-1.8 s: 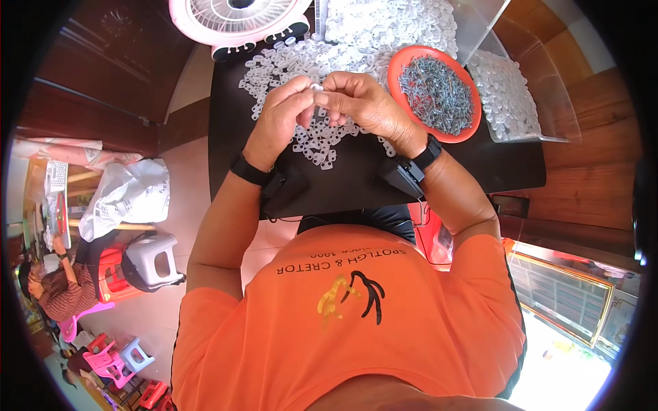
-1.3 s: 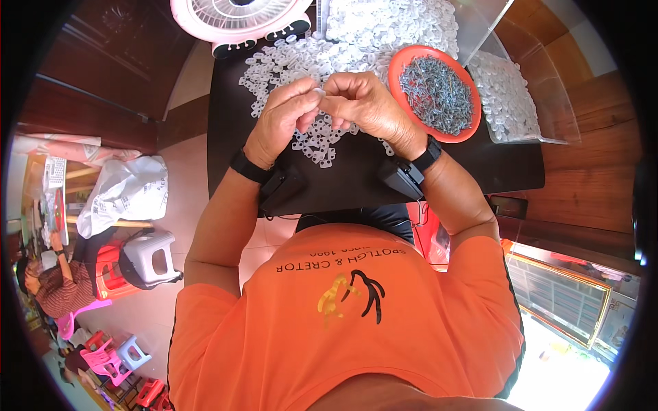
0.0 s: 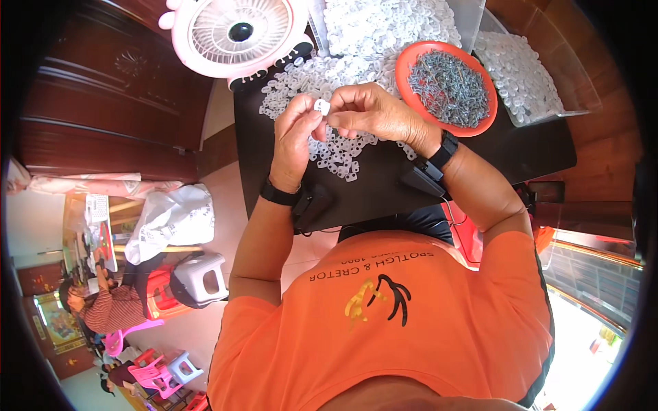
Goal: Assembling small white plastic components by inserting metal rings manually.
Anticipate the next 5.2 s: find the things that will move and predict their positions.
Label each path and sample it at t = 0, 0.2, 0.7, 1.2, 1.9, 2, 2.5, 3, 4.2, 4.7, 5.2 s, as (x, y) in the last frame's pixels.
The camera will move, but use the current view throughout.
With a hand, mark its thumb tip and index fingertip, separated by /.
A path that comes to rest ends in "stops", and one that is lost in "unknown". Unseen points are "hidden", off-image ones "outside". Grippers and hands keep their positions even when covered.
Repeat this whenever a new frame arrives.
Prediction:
left hand: (316, 110)/(322, 118) (310, 113)/(313, 117) (320, 110)/(322, 121) (316, 109)/(320, 120) (315, 108)/(322, 119) (316, 107)/(323, 119) (310, 111)/(317, 125) (305, 103)/(315, 117) (317, 106)/(327, 113) (317, 109)/(324, 121) (314, 103)/(324, 113)
right hand: (332, 119)/(334, 123) (334, 110)/(326, 107) (330, 119)/(326, 112) (329, 123)/(317, 108) (329, 123)/(320, 110) (330, 124)/(321, 109) (320, 131)/(318, 112) (330, 117)/(315, 101) (334, 118)/(330, 106) (334, 123)/(331, 112) (328, 122)/(325, 103)

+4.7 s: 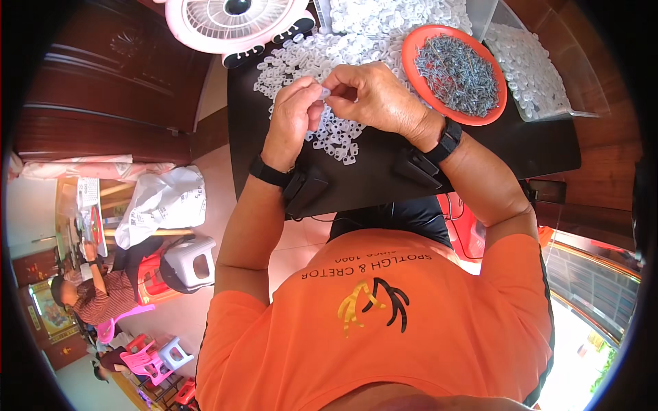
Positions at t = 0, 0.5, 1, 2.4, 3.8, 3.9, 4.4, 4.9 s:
small white plastic component: (324, 94) (322, 87) (321, 88) (324, 89) (321, 90) (321, 89) (318, 79) (325, 89)
right hand: (334, 101)/(331, 90) (328, 100)/(325, 80) (329, 97)/(326, 84) (325, 103)/(331, 87) (327, 102)/(325, 89) (327, 100)/(322, 86) (324, 89)/(325, 87) (331, 95)/(333, 96)

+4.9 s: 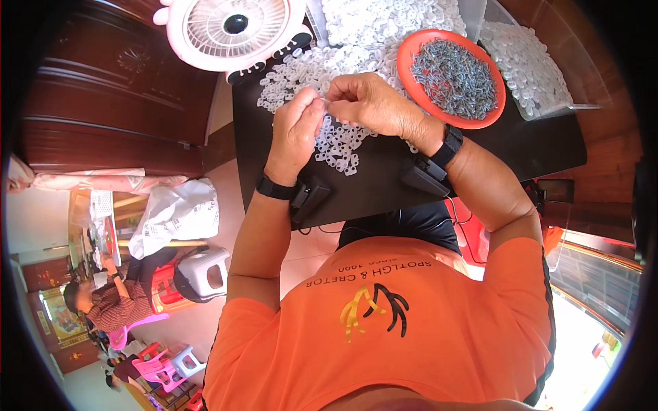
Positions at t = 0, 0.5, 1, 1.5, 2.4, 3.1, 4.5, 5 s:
small white plastic component: (324, 102) (321, 98) (330, 105) (305, 97) (320, 97) (322, 104) (320, 93) (316, 106)
left hand: (319, 100)/(323, 108) (317, 96)/(320, 103) (328, 102)/(325, 115) (297, 89)/(308, 105) (313, 94)/(325, 103) (315, 94)/(324, 112) (310, 95)/(326, 94) (298, 90)/(311, 100)
right hand: (330, 108)/(332, 109) (325, 106)/(327, 110) (331, 112)/(338, 120) (326, 119)/(327, 94) (326, 109)/(331, 93) (328, 117)/(325, 100) (329, 108)/(321, 85) (320, 121)/(319, 100)

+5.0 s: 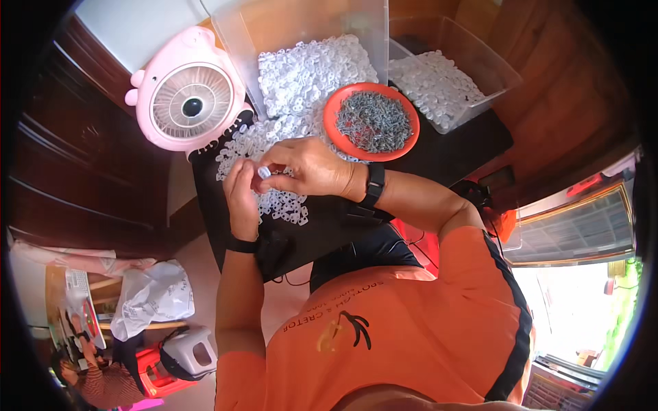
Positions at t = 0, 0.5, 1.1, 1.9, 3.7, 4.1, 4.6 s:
small white plastic component: (264, 173) (428, 14) hidden hidden hidden hidden hidden
left hand: (248, 162)/(259, 169) (268, 155)/(274, 165) (263, 156)/(272, 166) (246, 172)/(253, 186) (245, 156)/(252, 168) (242, 160)/(250, 171) (243, 162)/(250, 172)
right hand: (269, 185)/(265, 167) (446, 13)/outside (393, 149)/(395, 138) unknown

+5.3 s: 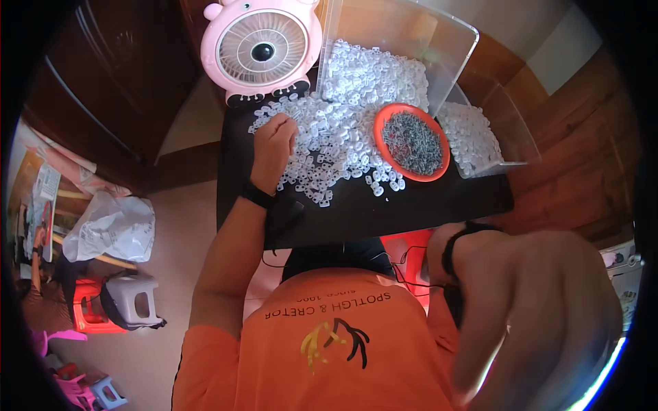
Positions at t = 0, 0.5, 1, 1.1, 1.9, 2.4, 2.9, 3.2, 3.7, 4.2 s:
left hand: (293, 125)/(294, 139) (293, 126)/(296, 139) (294, 128)/(295, 141) (296, 130)/(297, 142) (303, 137)/(304, 148) stops
right hand: (570, 343)/(536, 366) (356, 185)/(351, 172) (334, 142)/(341, 141) (332, 136)/(336, 134) (381, 124)/(383, 121) (414, 143)/(415, 141) (401, 136)/(404, 135) (344, 158)/(345, 157) (328, 152)/(330, 149) (328, 141)/(332, 138)

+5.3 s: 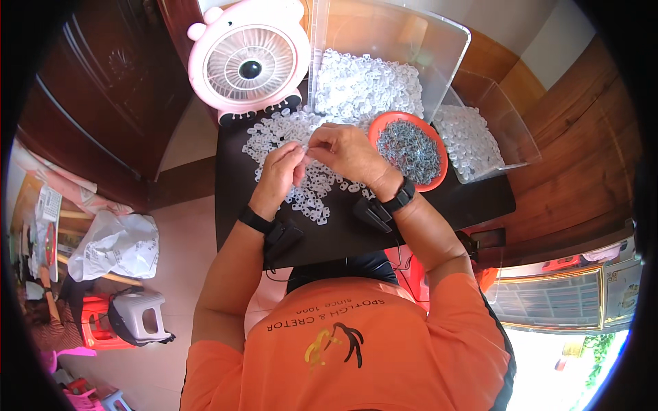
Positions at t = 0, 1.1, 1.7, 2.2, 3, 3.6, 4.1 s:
small white plastic component: (305, 151) (304, 150) (303, 152) (302, 154) (293, 150) stops
left hand: (301, 148)/(307, 162) (301, 156)/(303, 166) (298, 151)/(302, 162) (301, 155)/(298, 162) (291, 150)/(293, 164) stops
right hand: (314, 153)/(318, 150) (313, 153)/(310, 147) (313, 157)/(313, 152) (310, 163)/(311, 159) (320, 156)/(318, 150) (334, 140)/(333, 137) (332, 169)/(332, 167)

